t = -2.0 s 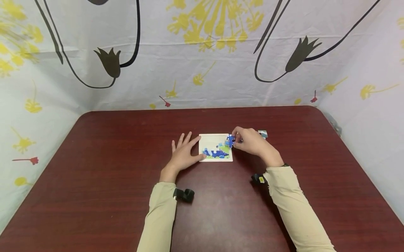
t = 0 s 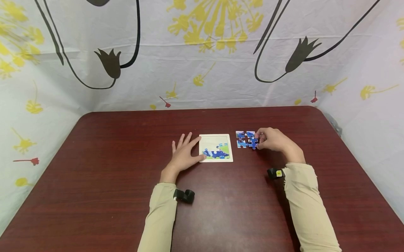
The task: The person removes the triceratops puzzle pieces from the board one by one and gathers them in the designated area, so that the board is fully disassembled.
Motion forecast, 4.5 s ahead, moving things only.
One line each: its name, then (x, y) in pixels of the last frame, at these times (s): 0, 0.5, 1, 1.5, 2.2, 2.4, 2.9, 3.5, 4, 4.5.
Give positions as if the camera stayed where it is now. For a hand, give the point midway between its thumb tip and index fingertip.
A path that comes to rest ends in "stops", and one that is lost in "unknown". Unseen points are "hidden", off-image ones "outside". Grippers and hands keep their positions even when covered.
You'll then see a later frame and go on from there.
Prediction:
right hand: (261, 143) (261, 144) (249, 143) (230, 148) (230, 147) (230, 147) (230, 147) (230, 147) (233, 147) (238, 145)

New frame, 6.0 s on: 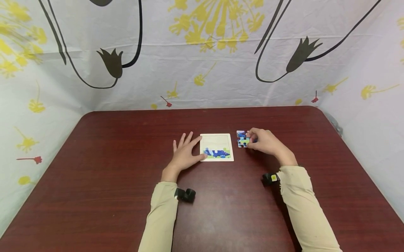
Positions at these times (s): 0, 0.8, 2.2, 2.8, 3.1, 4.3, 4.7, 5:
light blue and green puzzle piece: (244, 141) (261, 140) (268, 145) stops
right hand: (252, 142) (268, 141) (275, 145) (276, 143) (264, 141) (214, 156) stops

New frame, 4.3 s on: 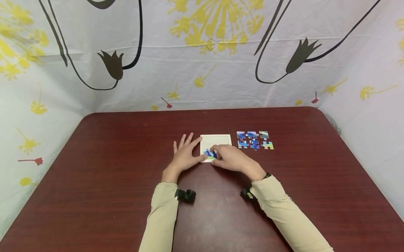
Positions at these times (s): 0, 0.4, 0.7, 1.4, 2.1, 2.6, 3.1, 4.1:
green and blue corner puzzle piece: (208, 153) (208, 154) (208, 154) (208, 154) (208, 154) (207, 154) (207, 153) (227, 147)
right hand: (214, 157) (213, 156) (213, 157) (213, 156) (213, 156) (213, 156) (213, 155) (233, 149)

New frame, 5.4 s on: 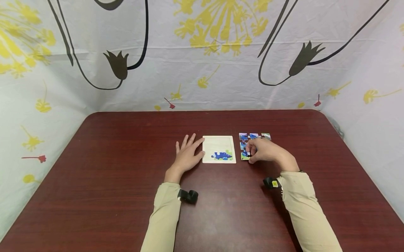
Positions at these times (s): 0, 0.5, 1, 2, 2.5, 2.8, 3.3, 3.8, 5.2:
blue puzzle piece with green edge: (218, 156) (218, 156) (218, 156) (218, 156) (219, 156) (219, 156) (220, 155) (220, 155) (238, 149)
right hand: (253, 157) (254, 158) (253, 156) (227, 156) (226, 157) (226, 157) (226, 156) (226, 156) (247, 148)

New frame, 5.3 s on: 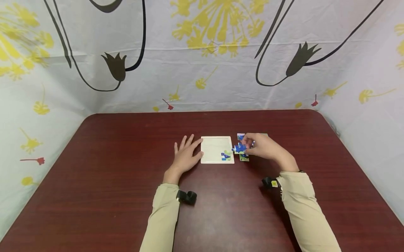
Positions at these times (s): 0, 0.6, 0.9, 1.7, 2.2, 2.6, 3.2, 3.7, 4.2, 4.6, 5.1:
blue puzzle piece with green edge: (239, 149) (253, 154) (256, 156) (258, 158) stops
right hand: (248, 149) (262, 153) (265, 154) (267, 158) (267, 157) (268, 154) (243, 153) (228, 159) stops

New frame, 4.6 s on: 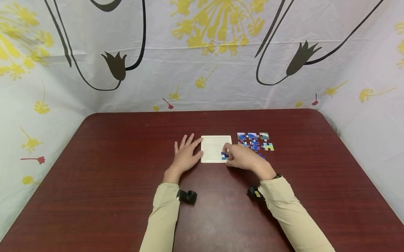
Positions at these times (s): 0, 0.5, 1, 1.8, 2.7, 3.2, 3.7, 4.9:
green corner puzzle piece with blue tail: (225, 155) (226, 155) (226, 155) (226, 155) (235, 148) (251, 144) (259, 146) (263, 148)
right hand: (229, 158) (228, 157) (228, 157) (229, 156) (238, 147) (257, 144) (262, 146) (266, 148)

